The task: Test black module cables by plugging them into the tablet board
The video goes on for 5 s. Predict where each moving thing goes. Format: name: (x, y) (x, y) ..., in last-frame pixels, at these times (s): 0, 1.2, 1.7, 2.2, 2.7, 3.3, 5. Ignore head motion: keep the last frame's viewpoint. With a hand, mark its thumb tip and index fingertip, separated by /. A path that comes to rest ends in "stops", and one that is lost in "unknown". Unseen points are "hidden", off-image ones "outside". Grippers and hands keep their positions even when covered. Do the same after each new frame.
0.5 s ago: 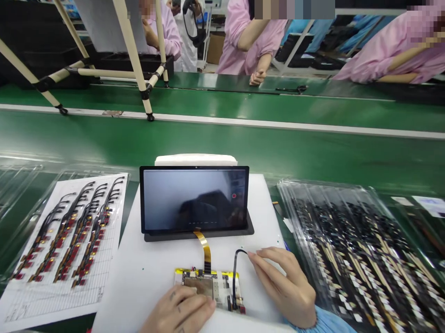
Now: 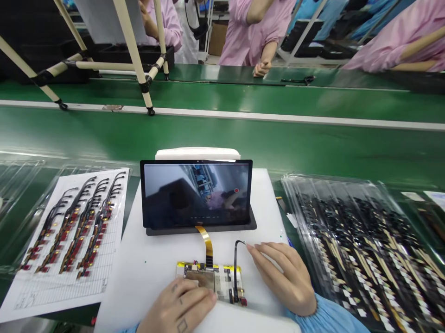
left hand: (207, 331)/(216, 296) outside/(216, 293) outside/(213, 294) outside/(205, 288) (160, 201)/(142, 173) (159, 200)/(132, 175) (137, 193)/(140, 179)
right hand: (260, 252)/(249, 248) (262, 250)/(256, 251) (262, 249)/(258, 250) (263, 249)/(258, 250) (267, 250)/(260, 250) (264, 250)/(254, 251) (261, 250)/(250, 252)

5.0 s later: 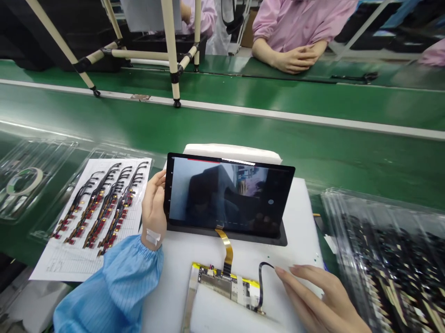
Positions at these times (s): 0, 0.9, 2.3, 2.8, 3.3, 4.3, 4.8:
right hand: (293, 272)/(279, 271) (288, 270)/(278, 270) (283, 270)/(279, 262) (283, 271)/(277, 259) (281, 271)/(276, 259) (282, 271)/(274, 259) (283, 268)/(276, 259)

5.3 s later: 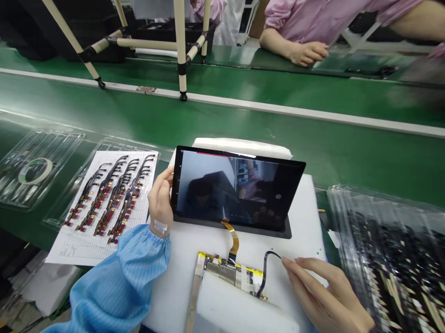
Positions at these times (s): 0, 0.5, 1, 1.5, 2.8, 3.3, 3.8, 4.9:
black tablet screen: (235, 189) (236, 190) (238, 190) (237, 190) (234, 191) (234, 191) (232, 193) (222, 187)
left hand: (166, 179)/(175, 167) (165, 178)/(175, 168) (166, 178)/(175, 167) (165, 178)/(176, 168) (232, 244)/(237, 219) (204, 214)/(221, 194) (175, 197)/(178, 173) (168, 184)/(163, 164)
right hand: (290, 261)/(285, 263) (290, 260)/(287, 262) (287, 259)/(285, 263) (284, 258)/(284, 262) (286, 258)/(275, 251) (305, 265)/(292, 256) (260, 257)/(268, 233) (319, 246)/(339, 216)

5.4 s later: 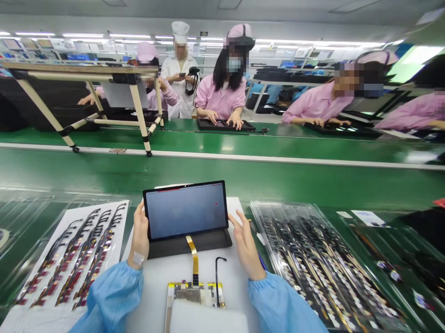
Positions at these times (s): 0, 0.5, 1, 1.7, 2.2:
right hand: (233, 228)/(234, 211) (225, 234)/(226, 216) (232, 231)/(233, 213) (234, 235)/(234, 217) (218, 231)/(237, 209)

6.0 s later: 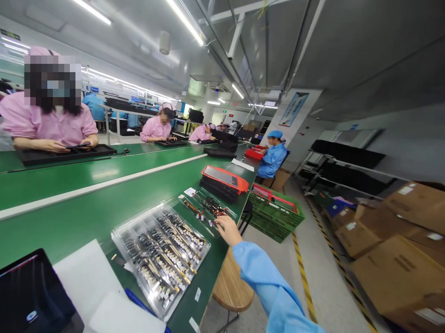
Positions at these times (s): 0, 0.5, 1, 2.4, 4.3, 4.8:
black module cable: hidden hidden hidden hidden (164, 293) (168, 267)
right hand: (213, 223)/(213, 221) (186, 289)/(176, 285) outside outside (159, 299)/(165, 289) (171, 278)/(169, 272)

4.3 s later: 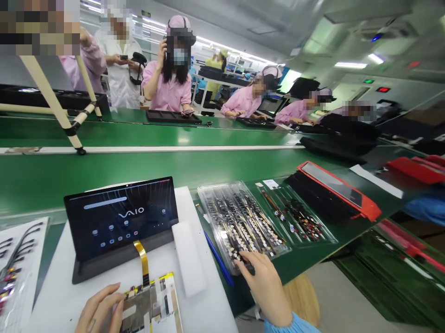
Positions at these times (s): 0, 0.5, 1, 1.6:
black module cable: (240, 256) (249, 240) (239, 238) (170, 269)
right hand: (237, 258)/(239, 253) (253, 251)/(247, 244) (236, 257)/(236, 250) (180, 294)/(170, 294)

